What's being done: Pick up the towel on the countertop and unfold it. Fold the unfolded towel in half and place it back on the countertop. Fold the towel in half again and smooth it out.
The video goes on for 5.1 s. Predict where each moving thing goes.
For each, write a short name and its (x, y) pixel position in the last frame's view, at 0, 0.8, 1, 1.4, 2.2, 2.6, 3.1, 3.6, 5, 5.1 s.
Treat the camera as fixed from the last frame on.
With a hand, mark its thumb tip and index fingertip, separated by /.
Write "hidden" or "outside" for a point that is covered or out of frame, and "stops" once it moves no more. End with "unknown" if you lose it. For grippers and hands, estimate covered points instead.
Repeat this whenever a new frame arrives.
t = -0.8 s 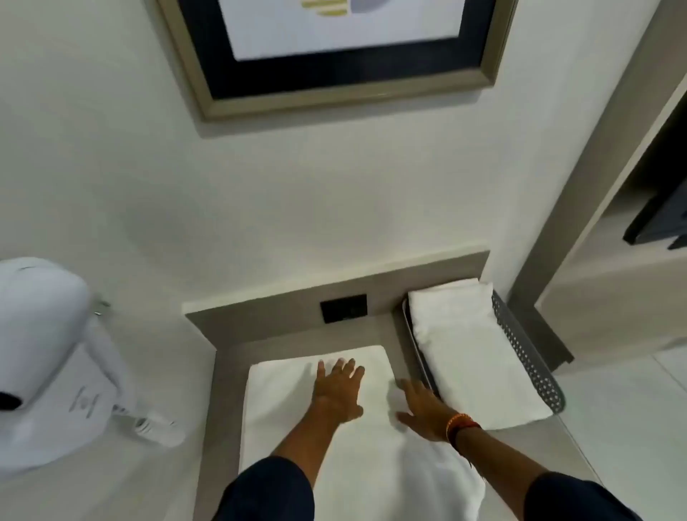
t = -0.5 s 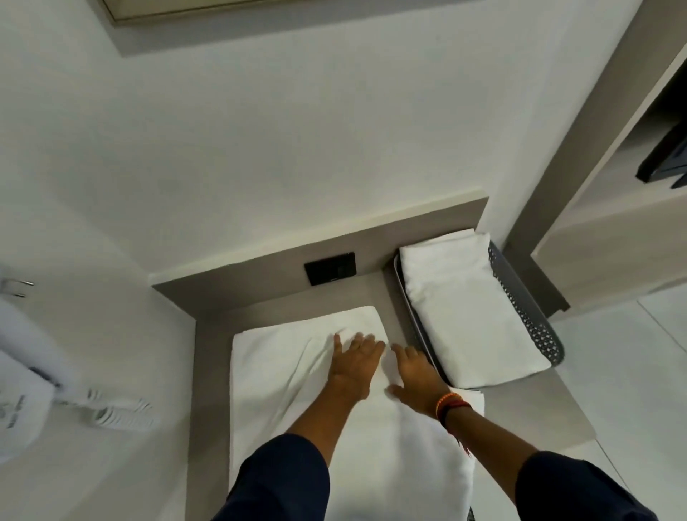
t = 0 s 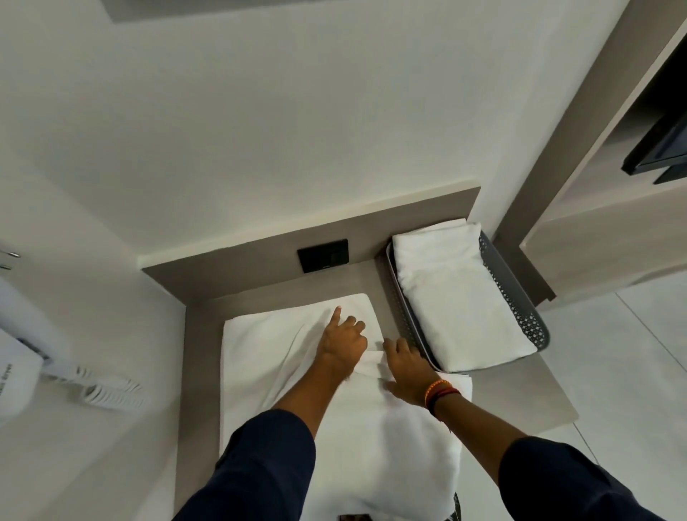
white towel: (341, 414) (325, 468) (270, 453) (87, 180) (167, 210) hidden (325, 465) (306, 372) (309, 367) (317, 392)
left hand: (347, 370)/(353, 342) (264, 351)/(268, 326) (158, 261)/(133, 221) unknown
right hand: (382, 384)/(387, 342) (410, 334)/(404, 311) (383, 218)/(375, 187) outside outside outside (431, 400)/(402, 394) (341, 278)/(342, 263) (375, 412)/(357, 391) (393, 426)/(366, 409)

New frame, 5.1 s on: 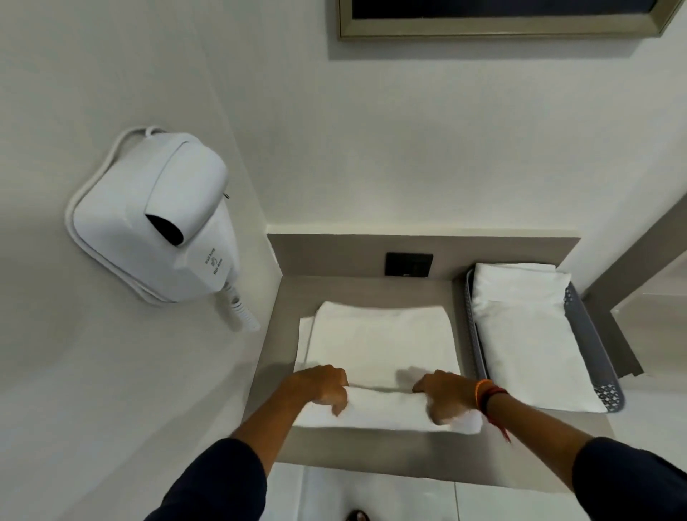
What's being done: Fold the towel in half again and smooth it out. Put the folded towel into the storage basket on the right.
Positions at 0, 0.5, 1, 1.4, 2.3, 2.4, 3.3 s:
white towel: (381, 368) (385, 403) (380, 403) (380, 403) (383, 389) (394, 384) (567, 350)
left hand: (336, 414)/(338, 399) (343, 366)/(341, 357) (380, 384)/(371, 360) (390, 401)/(377, 364) (375, 376)/(360, 346) (384, 368)/(365, 339) (551, 331)/(525, 300)
right hand: (442, 420)/(418, 402) (441, 374)/(436, 372) (398, 392)/(394, 360) (396, 394)/(395, 361) (386, 383)/(408, 339) (396, 373)/(414, 330) (565, 331)/(581, 306)

